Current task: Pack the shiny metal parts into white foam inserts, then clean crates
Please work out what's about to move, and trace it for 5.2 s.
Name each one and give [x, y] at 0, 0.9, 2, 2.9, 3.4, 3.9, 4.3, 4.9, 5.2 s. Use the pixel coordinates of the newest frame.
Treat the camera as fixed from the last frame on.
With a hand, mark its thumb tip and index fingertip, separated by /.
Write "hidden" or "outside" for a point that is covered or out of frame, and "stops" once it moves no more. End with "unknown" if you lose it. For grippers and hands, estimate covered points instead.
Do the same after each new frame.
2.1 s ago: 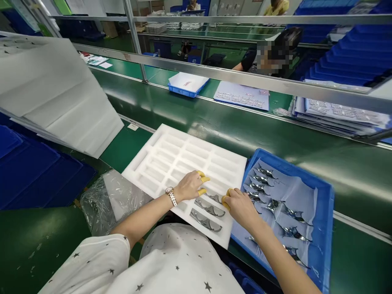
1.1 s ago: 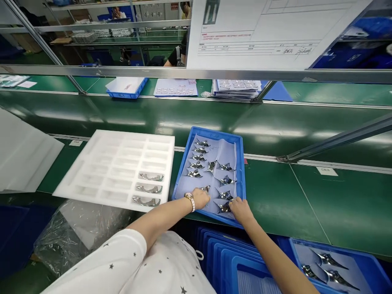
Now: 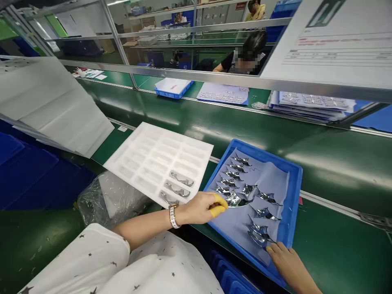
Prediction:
shiny curved metal part: [258, 238] [179, 167] [185, 170] stops
shiny curved metal part: [236, 201] [154, 170] [172, 160] [190, 159] [187, 160] [188, 161] [186, 160] [188, 161] [189, 161]
left hand: [222, 208]/[227, 209] [138, 167]/[141, 165] [159, 152]/[162, 151] [175, 152]/[181, 149] [175, 152]/[180, 149] [175, 152]/[179, 149] [175, 152]/[179, 150] [205, 164]/[208, 164] [220, 186]/[219, 187]
right hand: [274, 252]/[266, 253] [194, 171]/[195, 174] [194, 161]/[195, 161] [201, 161]/[200, 165] [199, 163]/[199, 166] [205, 163]/[200, 165] [199, 163]/[197, 165] [271, 206]/[264, 204] [271, 233]/[266, 232]

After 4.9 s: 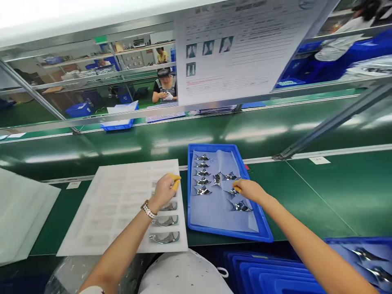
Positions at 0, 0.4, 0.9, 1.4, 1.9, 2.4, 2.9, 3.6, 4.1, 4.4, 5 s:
shiny curved metal part: [241, 207] [243, 206] [242, 207] [202, 192] [161, 177] [165, 178] stops
shiny curved metal part: [203, 191] [203, 191] [205, 192] [205, 181] [147, 178] [157, 174] [166, 165] stops
left hand: [177, 182]/[180, 180] [199, 193]/[199, 194] [199, 198]/[200, 198] [194, 182]/[193, 185] [136, 191]/[141, 194] [142, 185]/[146, 187] [155, 167]/[156, 170] [151, 175]/[155, 172] [155, 171]/[159, 168] [170, 162]/[174, 158] [143, 185]/[147, 180]
right hand: [236, 187]/[232, 188] [248, 208]/[246, 209] [252, 208]/[247, 212] unknown

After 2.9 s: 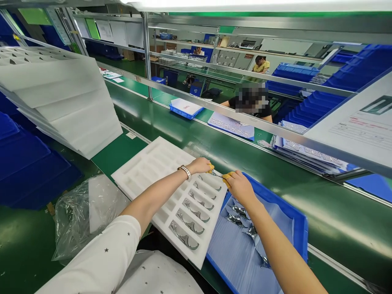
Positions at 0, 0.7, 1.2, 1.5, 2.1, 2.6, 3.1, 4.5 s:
shiny curved metal part: [280, 257] [280, 257] [280, 257] [280, 257] [280, 257] [280, 257] [280, 257] [285, 246]
shiny curved metal part: [238, 217] [238, 217] [238, 217] [238, 217] [238, 217] [238, 217] [238, 217] [226, 187]
left hand: [209, 168]/[208, 172] [197, 171]/[201, 170] [204, 171]/[208, 171] [227, 174]/[232, 174] [186, 174]/[191, 172] [186, 175]/[191, 174] [222, 183]/[224, 182] [216, 188]/[210, 192]
right hand: [223, 179]/[222, 179] [223, 177]/[220, 178] [231, 181]/[224, 179] [257, 199]/[249, 195] [224, 176]/[221, 179] [222, 178]/[217, 180] [290, 255]/[281, 252] [288, 276]/[281, 261]

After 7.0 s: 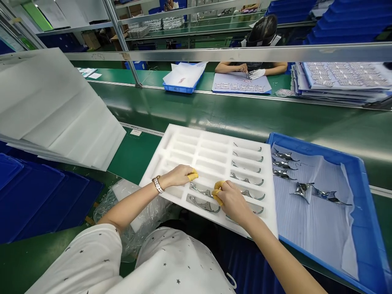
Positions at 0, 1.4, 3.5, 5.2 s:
shiny curved metal part: [330, 196] [331, 192] [207, 179] [209, 179]
shiny curved metal part: [302, 189] [302, 183] [196, 162] [211, 170]
left hand: [197, 176]/[193, 182] [329, 203]/[317, 200] [190, 156]/[186, 156] [202, 165]/[204, 161]
right hand: [219, 192]/[215, 197] [362, 205]/[349, 203] [232, 183]/[226, 191] unknown

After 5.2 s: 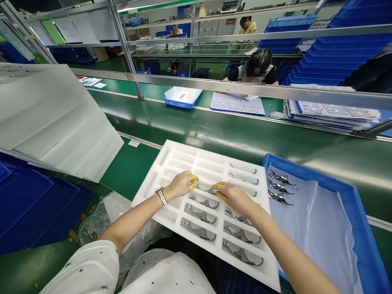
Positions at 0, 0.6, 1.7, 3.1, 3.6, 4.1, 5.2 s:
white foam insert tray: [209, 208] [209, 208] [209, 208] [196, 188] [186, 210] [187, 219] [190, 217]
shiny curved metal part: [205, 189] [202, 186] [190, 190] [190, 190] [190, 190] [190, 190] hidden
left hand: [196, 184]/[199, 181] [192, 176]/[196, 177] [214, 164]/[217, 164] [113, 190]/[116, 188] [121, 196]/[122, 198] [127, 194]/[129, 193] [128, 192]/[132, 189]

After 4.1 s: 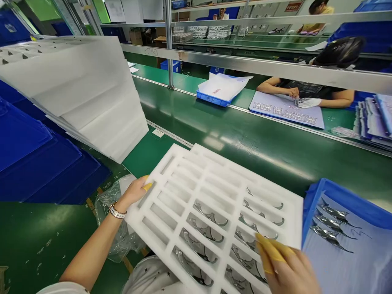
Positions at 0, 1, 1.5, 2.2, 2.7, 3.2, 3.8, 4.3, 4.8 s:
shiny curved metal part: [210, 214] hidden hidden [221, 219] [202, 216] [167, 187] [159, 188] [151, 188] [185, 183]
left hand: [151, 183]/[152, 183] [153, 182]/[155, 179] [155, 179]/[155, 173] [194, 205]/[198, 200] [184, 202]/[172, 213] [145, 190]/[144, 199] [137, 193]/[138, 200] [128, 193]/[128, 201] [168, 182]/[165, 181]

